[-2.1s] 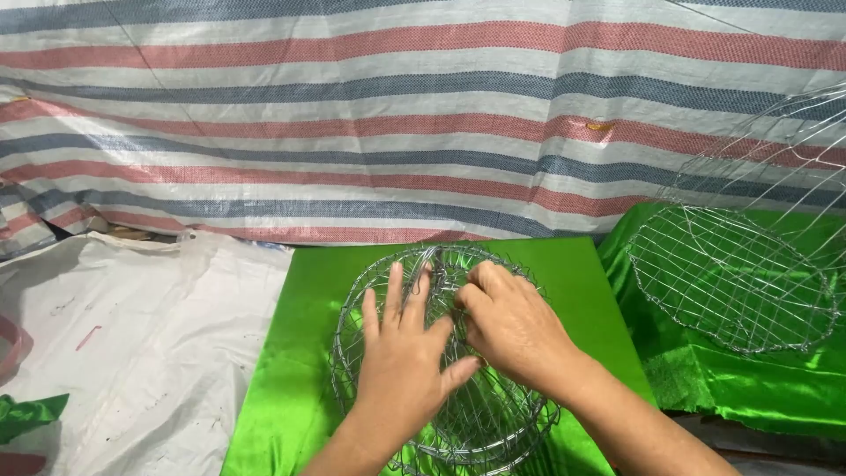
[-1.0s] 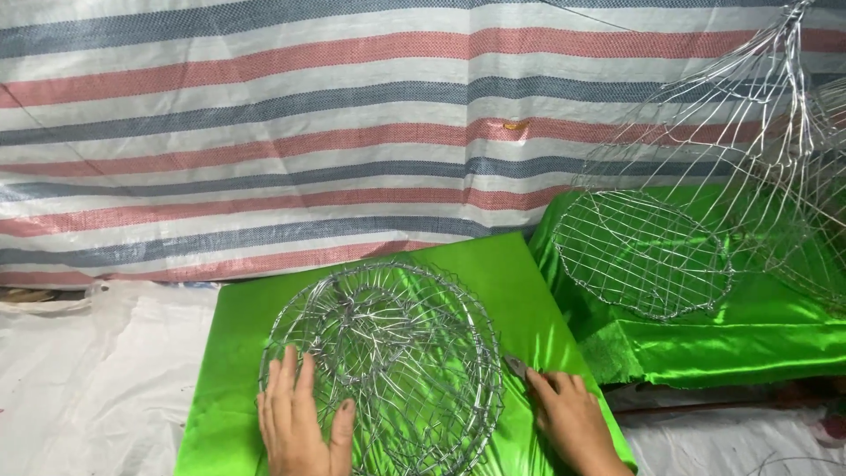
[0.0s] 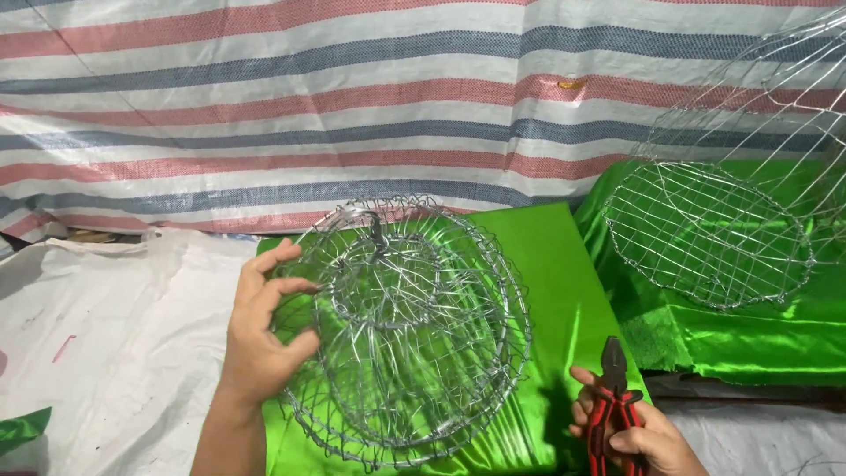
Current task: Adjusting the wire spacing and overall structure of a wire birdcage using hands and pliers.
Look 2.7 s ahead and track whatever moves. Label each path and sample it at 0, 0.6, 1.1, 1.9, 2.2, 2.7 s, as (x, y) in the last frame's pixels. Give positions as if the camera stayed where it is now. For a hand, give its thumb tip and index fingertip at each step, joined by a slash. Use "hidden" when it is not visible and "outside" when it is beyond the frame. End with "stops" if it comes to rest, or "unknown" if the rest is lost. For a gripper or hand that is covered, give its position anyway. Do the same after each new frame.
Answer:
red-handled pliers: (613, 405) (554, 431) (528, 454) outside outside (487, 469)
left hand: (308, 328)/(317, 292) (326, 321)/(326, 279) (391, 442)/(330, 322) (390, 429)/(331, 329) stops
right hand: (615, 442)/(577, 375) (556, 455)/(530, 419) outside/(504, 462) outside outside outside

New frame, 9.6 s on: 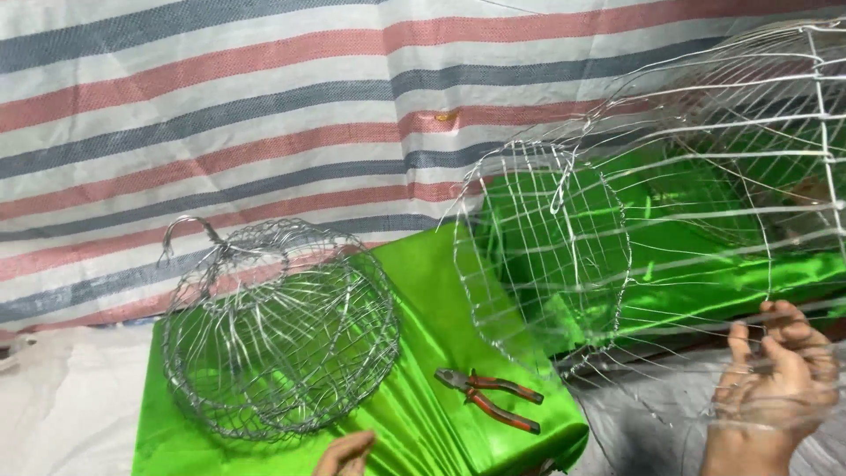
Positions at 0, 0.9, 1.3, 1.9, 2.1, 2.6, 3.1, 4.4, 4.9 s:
tall wire birdcage with long hook: (661, 231) (605, 273) (600, 279) (605, 274) (602, 267) (598, 262) (603, 274) (613, 275) (615, 259)
left hand: outside/(376, 427) (339, 365)/(401, 332) (329, 367)/(392, 334) (371, 357)/(433, 326) (361, 366)/(432, 329) (377, 391)/(416, 327) (353, 374)/(440, 331) (415, 367)/(456, 342) (379, 368)/(446, 342)
right hand: (757, 349)/(784, 337) (703, 364)/(714, 346) (693, 362)/(713, 350) (684, 355)/(699, 339) (687, 356)/(701, 341) (682, 356)/(701, 341) (683, 362)/(705, 349) (683, 358)/(704, 345) (714, 360)/(741, 347)

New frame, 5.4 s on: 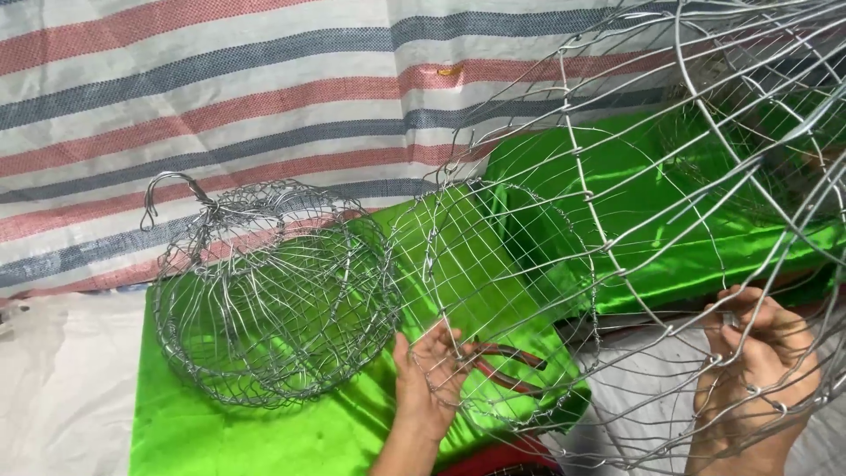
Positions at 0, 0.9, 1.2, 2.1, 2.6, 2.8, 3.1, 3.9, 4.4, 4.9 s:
tall wire birdcage with long hook: (628, 231) (626, 234) (627, 235) (643, 244) (608, 284) (600, 286) (587, 291) (579, 274) (574, 276) (558, 276)
left hand: (398, 332)/(445, 327) (415, 327)/(446, 296) (416, 335)/(439, 307) (368, 354)/(446, 311) (447, 286)/(496, 283) (451, 294)/(501, 282) (460, 301)/(503, 289) (436, 311)/(444, 251) (443, 306)/(437, 252) (444, 295)/(438, 257)
right hand: (721, 336)/(749, 319) (723, 331)/(751, 318) (723, 332)/(747, 323) (725, 339)/(752, 323) (698, 341)/(716, 331) (699, 348)/(715, 336) (688, 348)/(705, 339) (674, 346)/(694, 332) (669, 350)/(687, 338) (659, 345)/(676, 334)

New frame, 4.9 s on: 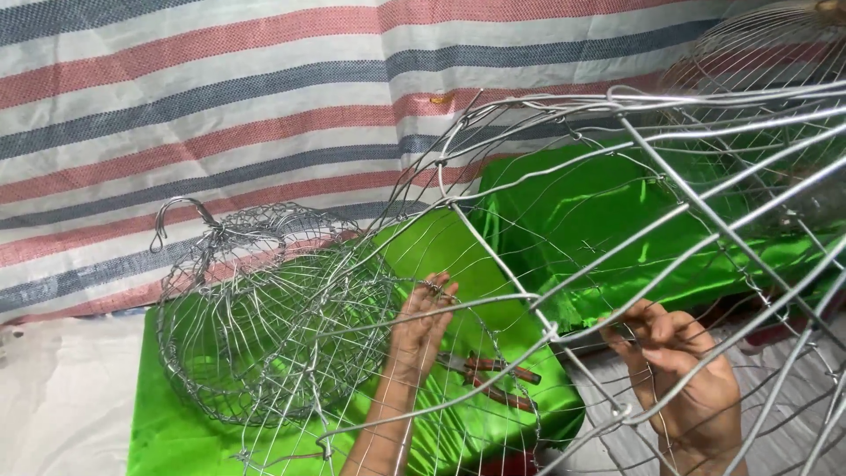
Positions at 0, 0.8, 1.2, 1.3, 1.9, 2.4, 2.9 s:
tall wire birdcage with long hook: (549, 291) (555, 282) (547, 288) (546, 290) (583, 281) (609, 288) (582, 260)
left hand: (441, 312)/(435, 275) (428, 339)/(425, 279) (431, 328)/(415, 278) (430, 331)/(419, 279) (447, 324)/(458, 312) (445, 340)/(452, 321) (433, 350)/(394, 307)
right hand: (645, 354)/(660, 343) (649, 353)/(659, 347) (642, 352)/(651, 341) (645, 351)/(654, 337) (681, 352)/(696, 338) (695, 348)/(710, 337) (715, 341)/(730, 329)

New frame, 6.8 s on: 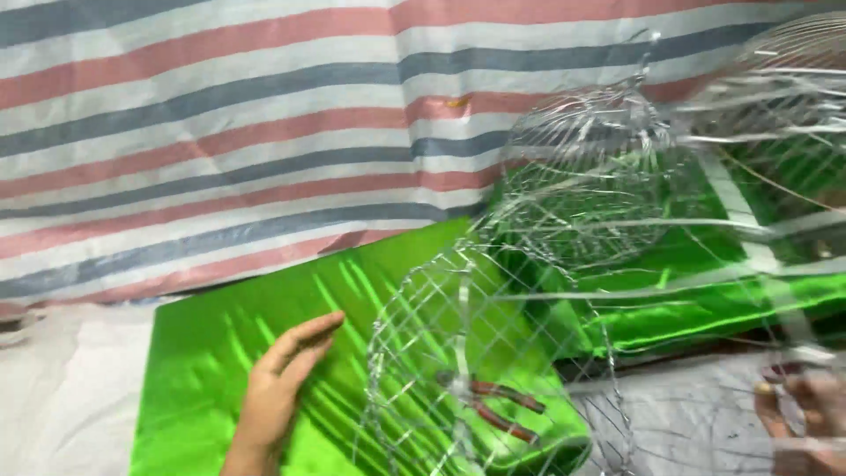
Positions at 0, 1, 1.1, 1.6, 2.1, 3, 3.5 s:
tall wire birdcage with long hook: hidden (269, 375) (255, 385) (255, 385) (259, 396) (263, 395) (262, 390)
left hand: (317, 355)/(331, 326) outside/(147, 475) outside outside/(59, 432) outside/(91, 418) (96, 167)/(19, 160) (144, 199)/(117, 168)

